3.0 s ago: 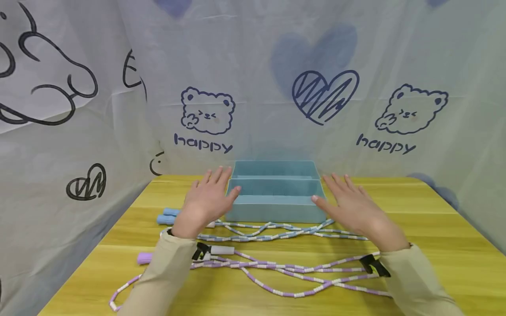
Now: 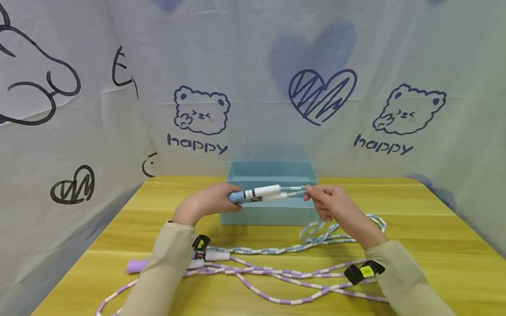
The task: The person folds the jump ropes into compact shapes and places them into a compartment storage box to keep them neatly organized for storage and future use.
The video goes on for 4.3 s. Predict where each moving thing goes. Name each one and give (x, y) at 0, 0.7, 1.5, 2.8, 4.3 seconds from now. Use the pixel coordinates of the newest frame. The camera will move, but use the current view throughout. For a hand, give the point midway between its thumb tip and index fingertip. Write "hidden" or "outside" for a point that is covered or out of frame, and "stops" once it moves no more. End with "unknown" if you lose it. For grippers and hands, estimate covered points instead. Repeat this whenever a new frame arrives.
blue and white beaded jump rope: (273, 195) (276, 182) (276, 173) (287, 192) (273, 209)
left hand: (241, 206) (232, 197) (210, 191) (275, 209) (259, 217)
right hand: (302, 193) (312, 172) (333, 179) (286, 190) (274, 206)

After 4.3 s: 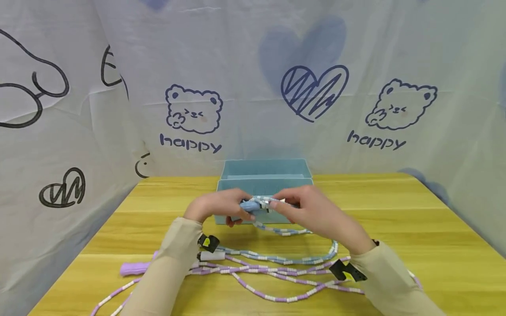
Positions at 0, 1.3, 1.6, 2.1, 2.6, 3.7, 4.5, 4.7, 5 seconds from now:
blue and white beaded jump rope: (266, 207) (267, 190) (261, 188) (263, 184) (259, 189) (270, 194) (279, 205) (282, 210) (282, 211)
left hand: (253, 216) (254, 203) (248, 199) (250, 193) (245, 192) (266, 192) (260, 204) stops
right hand: (267, 204) (268, 208) (262, 211) (262, 220) (272, 237) (273, 187) (285, 185) (298, 178) (302, 167)

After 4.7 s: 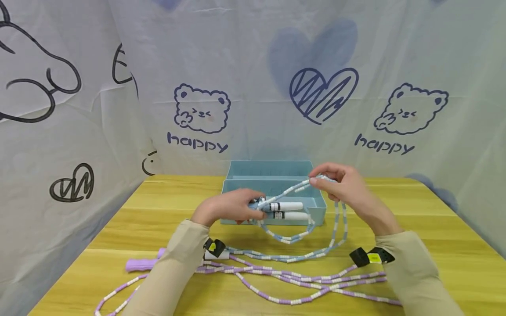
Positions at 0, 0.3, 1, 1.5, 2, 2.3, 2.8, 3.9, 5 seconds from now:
blue and white beaded jump rope: (289, 212) (289, 213) (289, 208) (279, 190) (275, 186) (275, 186) (278, 193) (277, 203) (288, 211)
left hand: (266, 205) (265, 205) (276, 198) (267, 186) (261, 184) (263, 185) (270, 194) (282, 198) (267, 208)
right hand: (305, 180) (310, 170) (317, 187) (315, 194) (299, 219) (282, 233) (276, 204) (280, 199) (326, 166)

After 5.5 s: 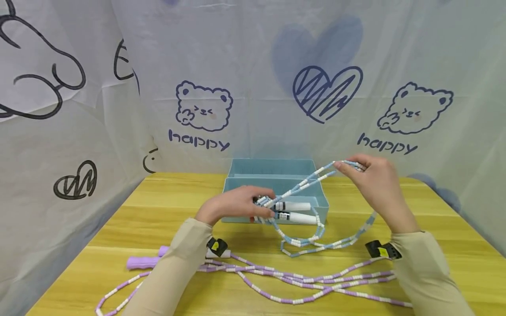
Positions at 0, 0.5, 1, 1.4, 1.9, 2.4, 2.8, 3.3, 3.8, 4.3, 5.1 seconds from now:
blue and white beaded jump rope: (291, 212) (292, 209) (292, 203) (285, 191) (280, 186) (282, 188) (281, 200) (277, 201) (278, 202) (292, 208) (291, 212)
left hand: (273, 205) (273, 202) (279, 195) (271, 187) (268, 184) (272, 189) (279, 199) (284, 204) (283, 195) (275, 200) (279, 208)
right hand: (331, 166) (336, 162) (333, 183) (319, 200) (298, 229) (283, 223) (282, 193) (276, 197) (277, 194) (303, 174) (318, 182)

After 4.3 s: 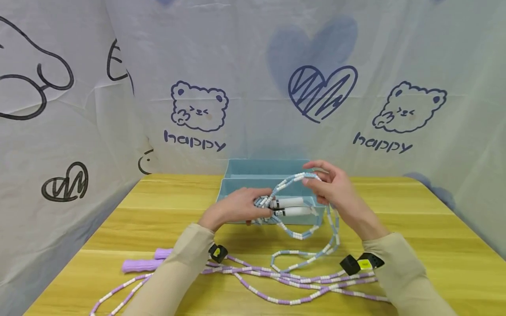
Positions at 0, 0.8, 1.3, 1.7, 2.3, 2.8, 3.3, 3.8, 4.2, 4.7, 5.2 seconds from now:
blue and white beaded jump rope: (288, 208) (287, 212) (293, 213) (284, 197) (280, 185) (280, 185) (280, 206) (279, 199) (283, 202) (286, 203) (288, 207)
left hand: (271, 200) (275, 208) (285, 205) (273, 193) (269, 179) (270, 184) (280, 204) (281, 197) (277, 199) stops
right hand: (299, 173) (314, 181) (317, 189) (314, 192) (297, 210) (291, 227) (283, 208) (279, 195) (287, 186) (311, 170) (318, 171)

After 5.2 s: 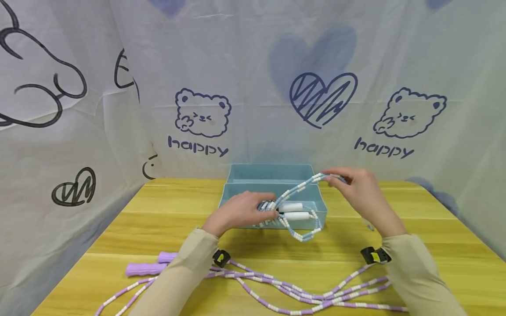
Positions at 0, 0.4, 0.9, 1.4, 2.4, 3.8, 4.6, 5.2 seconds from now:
blue and white beaded jump rope: (289, 211) (293, 208) (292, 206) (284, 190) (285, 208) (286, 188) (285, 187) (288, 180)
left hand: (276, 204) (281, 200) (284, 196) (273, 186) (278, 199) (279, 181) stops
right hand: (318, 175) (319, 182) (317, 190) (305, 213) (286, 210) (310, 174) (297, 184) (297, 181)

